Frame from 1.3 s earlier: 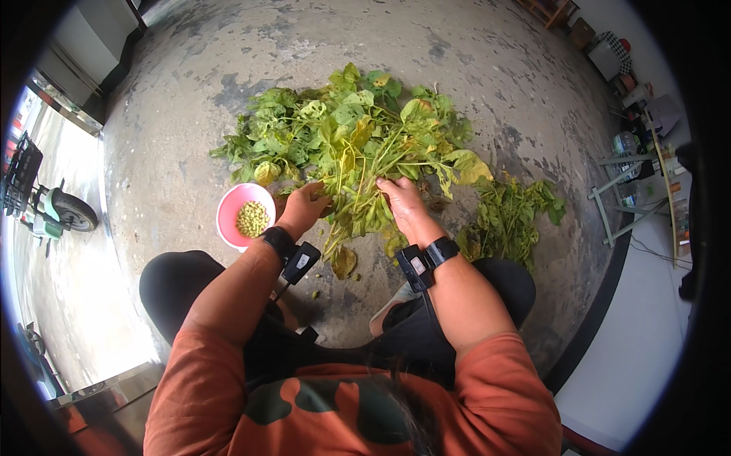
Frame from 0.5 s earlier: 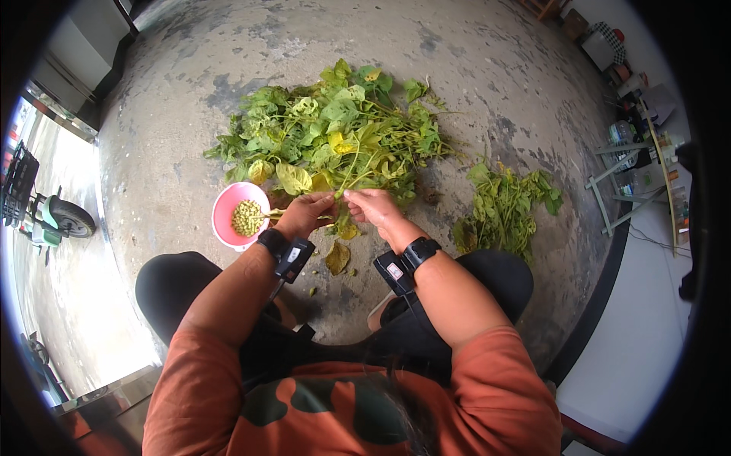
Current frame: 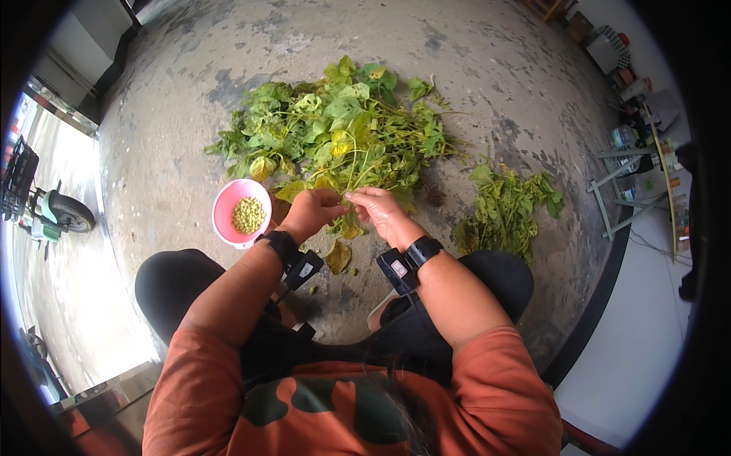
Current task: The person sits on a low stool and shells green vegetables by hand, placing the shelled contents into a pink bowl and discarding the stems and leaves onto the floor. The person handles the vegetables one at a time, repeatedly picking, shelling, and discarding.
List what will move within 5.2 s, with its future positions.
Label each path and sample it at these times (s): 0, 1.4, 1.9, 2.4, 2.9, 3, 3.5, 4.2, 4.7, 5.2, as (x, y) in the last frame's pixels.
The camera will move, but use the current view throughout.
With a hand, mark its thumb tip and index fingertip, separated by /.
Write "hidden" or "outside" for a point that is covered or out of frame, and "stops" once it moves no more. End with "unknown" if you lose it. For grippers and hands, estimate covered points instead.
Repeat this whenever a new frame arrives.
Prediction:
left hand: (346, 210)/(341, 200) (342, 198)/(349, 208) (338, 199)/(345, 209) (332, 198)/(338, 220) (334, 202)/(340, 219) (336, 205)/(340, 217) (332, 207)/(334, 214) (318, 197)/(326, 207) (341, 209)/(340, 219) (339, 214)/(333, 216)
right hand: (347, 194)/(349, 199) (354, 191)/(354, 198) (344, 204)/(343, 204) (338, 206)/(339, 210) (341, 203)/(340, 206) (342, 202)/(342, 205) (345, 199)/(343, 202) (343, 201)/(339, 205) (351, 190)/(344, 193) (342, 203)/(342, 209)

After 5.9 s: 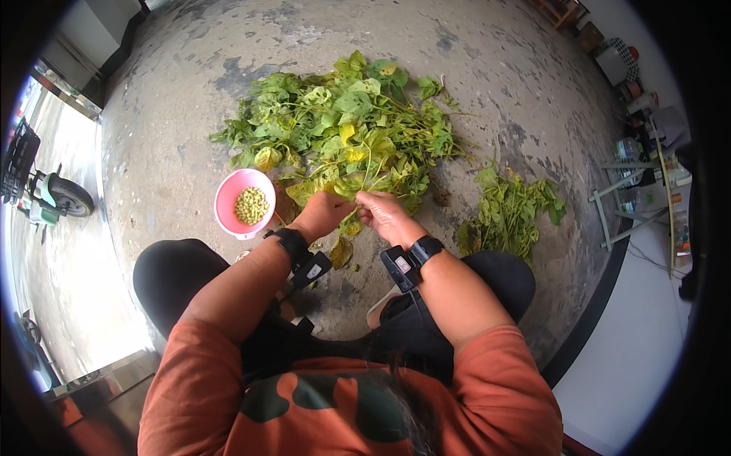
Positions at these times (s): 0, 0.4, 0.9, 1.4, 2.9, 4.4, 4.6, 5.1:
left hand: (354, 204)/(343, 211) (346, 197)/(345, 211) (340, 202)/(347, 204) (343, 207)/(338, 202) (349, 218)/(339, 216) (335, 193)/(335, 206) (335, 195)/(334, 208) (343, 196)/(346, 205)
right hand: (357, 194)/(358, 200) (355, 197)/(355, 200) (365, 185)/(365, 188) (359, 182)/(361, 187) (351, 204)/(351, 209) (343, 194)/(341, 198) (344, 194)/(341, 199) (354, 188)/(351, 195)

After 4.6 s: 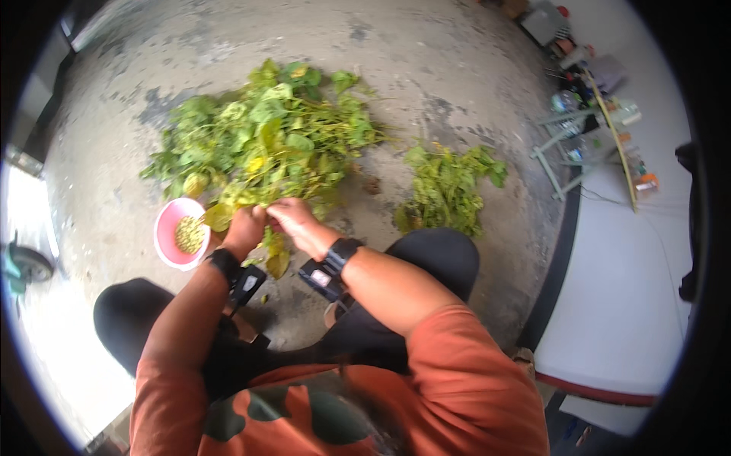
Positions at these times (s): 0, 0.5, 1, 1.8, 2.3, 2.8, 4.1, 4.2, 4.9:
left hand: (260, 208)/(263, 220) (266, 207)/(272, 215) (266, 207)/(270, 216) (272, 218)/(271, 223) (270, 213)/(271, 221) (269, 207)/(268, 217) (258, 214)/(253, 214) (256, 213)/(253, 214) (256, 211)/(255, 206)
right hand: (267, 205)/(266, 210) (275, 197)/(274, 204) (283, 192)/(281, 201) (280, 203)/(280, 202) (280, 204)/(279, 204) (279, 207)/(279, 203) (287, 180)/(286, 180) (291, 179)/(291, 178) (281, 191)/(282, 194)

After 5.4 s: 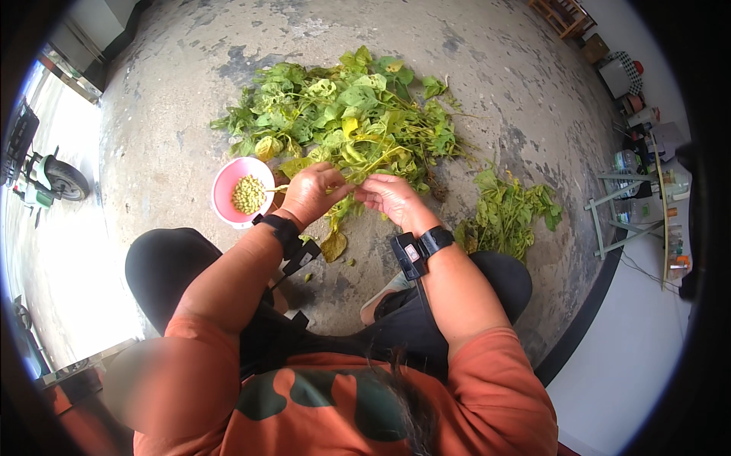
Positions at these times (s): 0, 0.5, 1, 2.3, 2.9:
left hand: (348, 190)/(339, 185) (348, 196)/(337, 196) (350, 198)/(343, 199) (304, 165)/(309, 165) (320, 183)/(315, 171)
right hand: (364, 180)/(361, 182) (358, 188)/(355, 192) (356, 186)/(356, 189) (364, 182)/(364, 184) (380, 163)/(381, 168)

